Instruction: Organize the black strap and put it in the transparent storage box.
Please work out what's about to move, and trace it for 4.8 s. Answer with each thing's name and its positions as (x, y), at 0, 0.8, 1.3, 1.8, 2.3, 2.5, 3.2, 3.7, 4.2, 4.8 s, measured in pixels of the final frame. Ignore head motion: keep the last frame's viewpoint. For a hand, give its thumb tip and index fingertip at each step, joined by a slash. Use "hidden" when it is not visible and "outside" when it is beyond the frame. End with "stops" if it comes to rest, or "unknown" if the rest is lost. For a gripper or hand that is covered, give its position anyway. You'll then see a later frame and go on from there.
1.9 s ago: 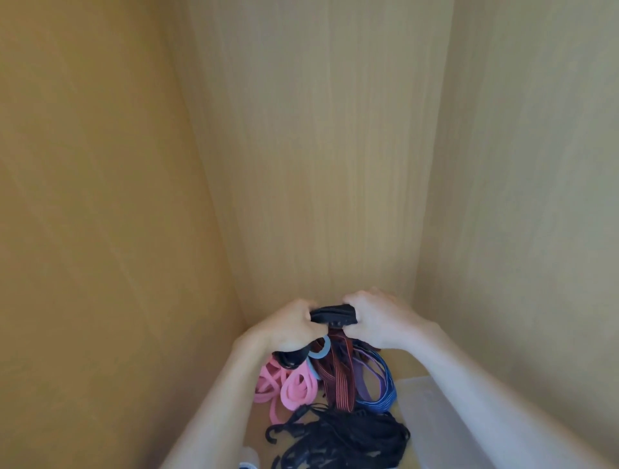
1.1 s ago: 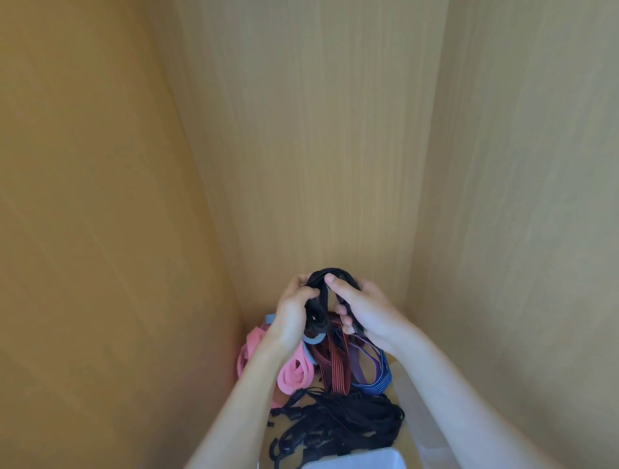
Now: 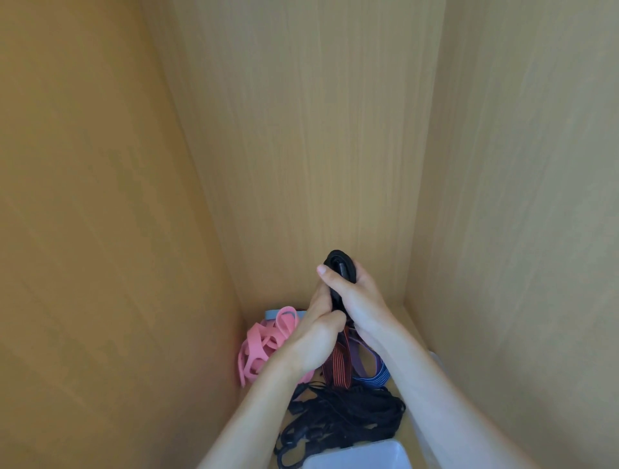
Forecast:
black strap with buckle and hooks: (339, 278) (369, 329) (355, 444) outside outside outside outside outside stops
transparent storage box: (357, 457) (357, 457) (357, 457) (357, 457) (327, 466) outside outside outside outside outside
left hand: (338, 307)/(340, 276) (312, 350)/(325, 335) outside/(328, 383) outside/(325, 431) outside/(328, 423) outside/(331, 425) outside/(331, 433) outside/(339, 432) outside/(338, 433) outside/(338, 466)
right hand: (319, 265)/(322, 266) (355, 307)/(358, 312) (337, 427)/(337, 433) outside (329, 466)/(325, 466) outside/(317, 465) outside/(328, 455) outside/(325, 468) outside outside

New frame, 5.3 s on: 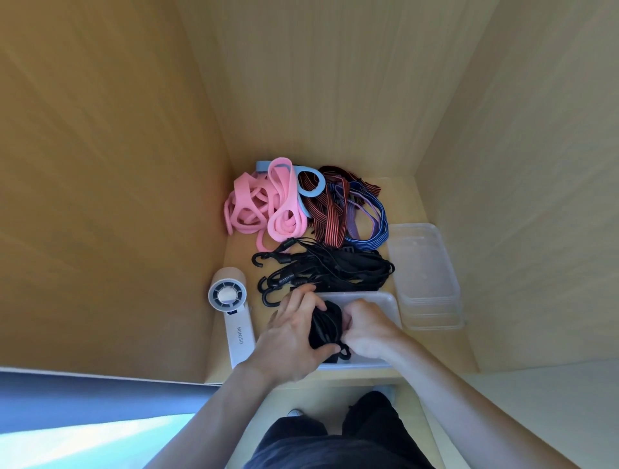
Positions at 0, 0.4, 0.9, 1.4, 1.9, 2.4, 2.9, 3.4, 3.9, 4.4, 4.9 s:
black strap with hooks: (332, 259) (332, 259) (332, 259) (332, 259) (332, 259) (332, 259) (310, 253) (311, 254) (335, 239) (351, 220) (355, 224)
left hand: (339, 348)/(324, 311) (339, 344)/(321, 309) (331, 347)/(315, 309) (335, 355)/(326, 309) (339, 351)/(333, 311) (337, 353)/(331, 306) (291, 325)/(285, 299) (261, 318)/(264, 302) (281, 281)/(285, 269) (334, 229)/(323, 193) (327, 227)/(315, 228)
right hand: (348, 336)/(342, 335) (327, 317)/(337, 335) (327, 320)/(339, 335) (336, 327)/(340, 337) (342, 328)/(341, 325) (356, 296)/(352, 295) (316, 256)/(314, 251) (308, 251)/(319, 249) (325, 218)/(323, 217) (329, 187)/(321, 199) (364, 261)/(358, 251)

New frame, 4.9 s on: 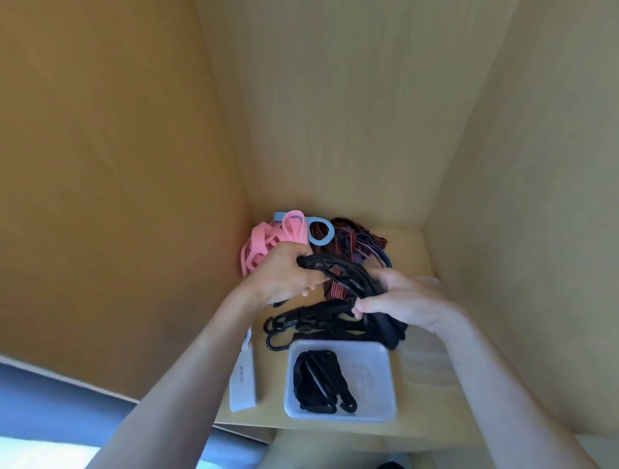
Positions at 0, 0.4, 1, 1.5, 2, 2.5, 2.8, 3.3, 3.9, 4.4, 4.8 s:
black strap with hooks: (350, 276) (345, 277) (319, 265) (322, 243) (310, 267) (308, 262) (314, 278) (302, 295) (306, 275) (293, 272) (299, 284)
left hand: (325, 277)/(313, 277) (318, 284)/(304, 283) (302, 289)/(295, 295) (321, 260)/(319, 280) (308, 255)/(328, 259) (325, 269)/(333, 261) (326, 287)/(334, 288) (309, 299)/(320, 283) (308, 270)/(318, 254) (288, 265)/(302, 255) (298, 271)/(303, 273)
right hand: (355, 311)/(351, 301) (368, 312)/(371, 305) (379, 249)/(372, 262) (355, 229)/(335, 242) (325, 270)/(309, 264) (319, 281)/(319, 257) (331, 271)/(322, 216) (323, 287)/(309, 277) (315, 275)/(317, 245) (304, 278)/(305, 254) (300, 302)/(307, 271)

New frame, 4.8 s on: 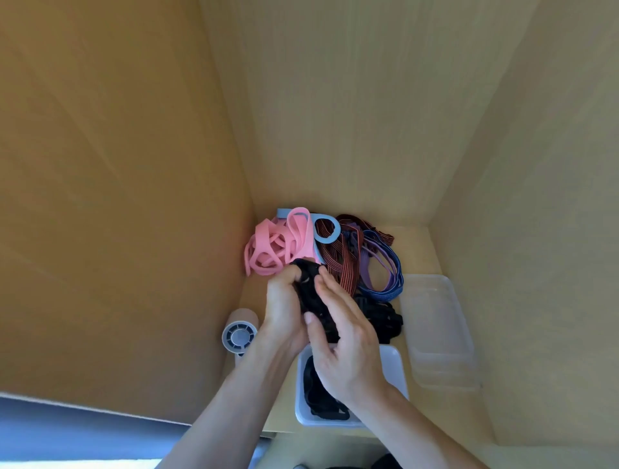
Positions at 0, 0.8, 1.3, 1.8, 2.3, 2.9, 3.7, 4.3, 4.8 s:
black strap with hooks: (312, 290) (379, 337) (376, 347) (377, 359) (382, 371) (373, 384) (369, 385) stops
left hand: (311, 275)/(316, 277) (363, 350)/(379, 316) (366, 358)/(372, 315) (366, 365)/(356, 341) (377, 417)/(374, 336) (376, 409)/(362, 369) (353, 401)/(356, 369) stops
right hand: (315, 310)/(320, 276) (384, 354)/(392, 322) (381, 369)/(392, 333) (387, 376)/(393, 341) (387, 394)/(393, 358) (379, 412)/(377, 393) (378, 388)/(374, 390) (374, 400)/(381, 386) (425, 364)/(428, 362)

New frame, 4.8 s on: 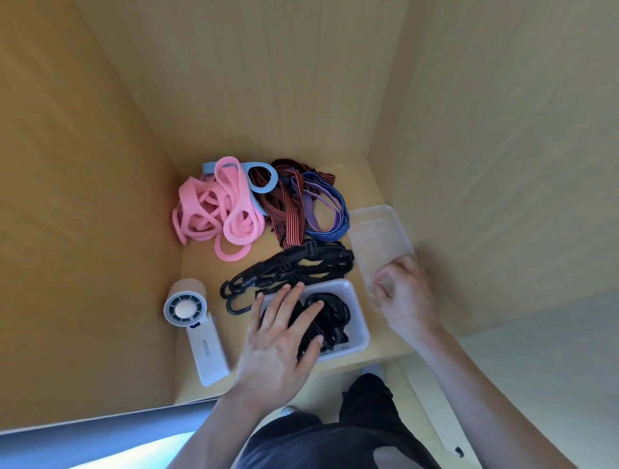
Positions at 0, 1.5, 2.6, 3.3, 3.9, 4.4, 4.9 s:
transparent storage box: (315, 323) (315, 323) (315, 323) (315, 323) (315, 323) (308, 325) (302, 322)
transparent box lid: (382, 247) (294, 271) (306, 317) (308, 320) (308, 322) (307, 322) (300, 318)
left hand: (316, 335)/(316, 306) (240, 267)/(223, 228) (275, 329)/(258, 283) (297, 334)/(281, 284) (309, 327)/(289, 286) (288, 333)/(265, 283) (286, 353)/(245, 291)
right hand: (378, 289)/(381, 286) (367, 267)/(349, 274) (343, 279)/(341, 272) (342, 290)/(330, 272) (307, 312)/(302, 275) (303, 372)/(305, 301) (297, 364)/(298, 285)

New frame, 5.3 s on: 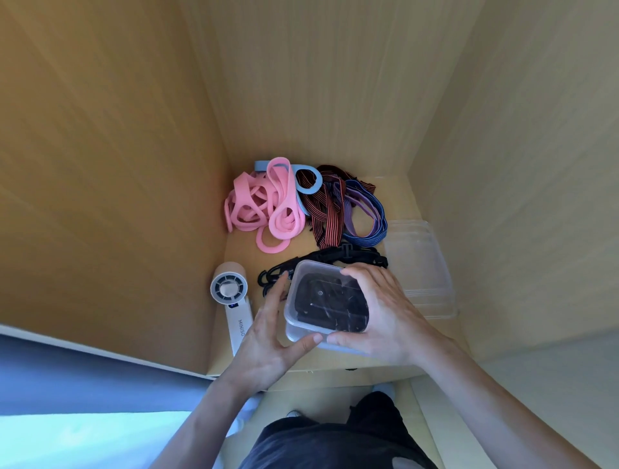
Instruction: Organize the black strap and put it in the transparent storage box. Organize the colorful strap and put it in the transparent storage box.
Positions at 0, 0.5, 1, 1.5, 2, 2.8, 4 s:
transparent storage box: (337, 305) (338, 286) (339, 280) (334, 266) (336, 249) (406, 182) (397, 188)
transparent box lid: (337, 298) (337, 277) (338, 271) (336, 252) (341, 231) (409, 175) (398, 184)
left hand: (322, 334)/(289, 272) (319, 324)/(290, 269) (318, 301)/(304, 261) (303, 268)/(309, 252) (298, 234)/(304, 220) (319, 286)/(320, 266) (305, 292)/(312, 276)
right hand: (327, 338)/(340, 270) (334, 316)/(344, 264) (336, 309)/(347, 259) (343, 303)/(335, 241) (353, 294)/(348, 233) (391, 204)/(397, 173) (400, 222)/(400, 192)

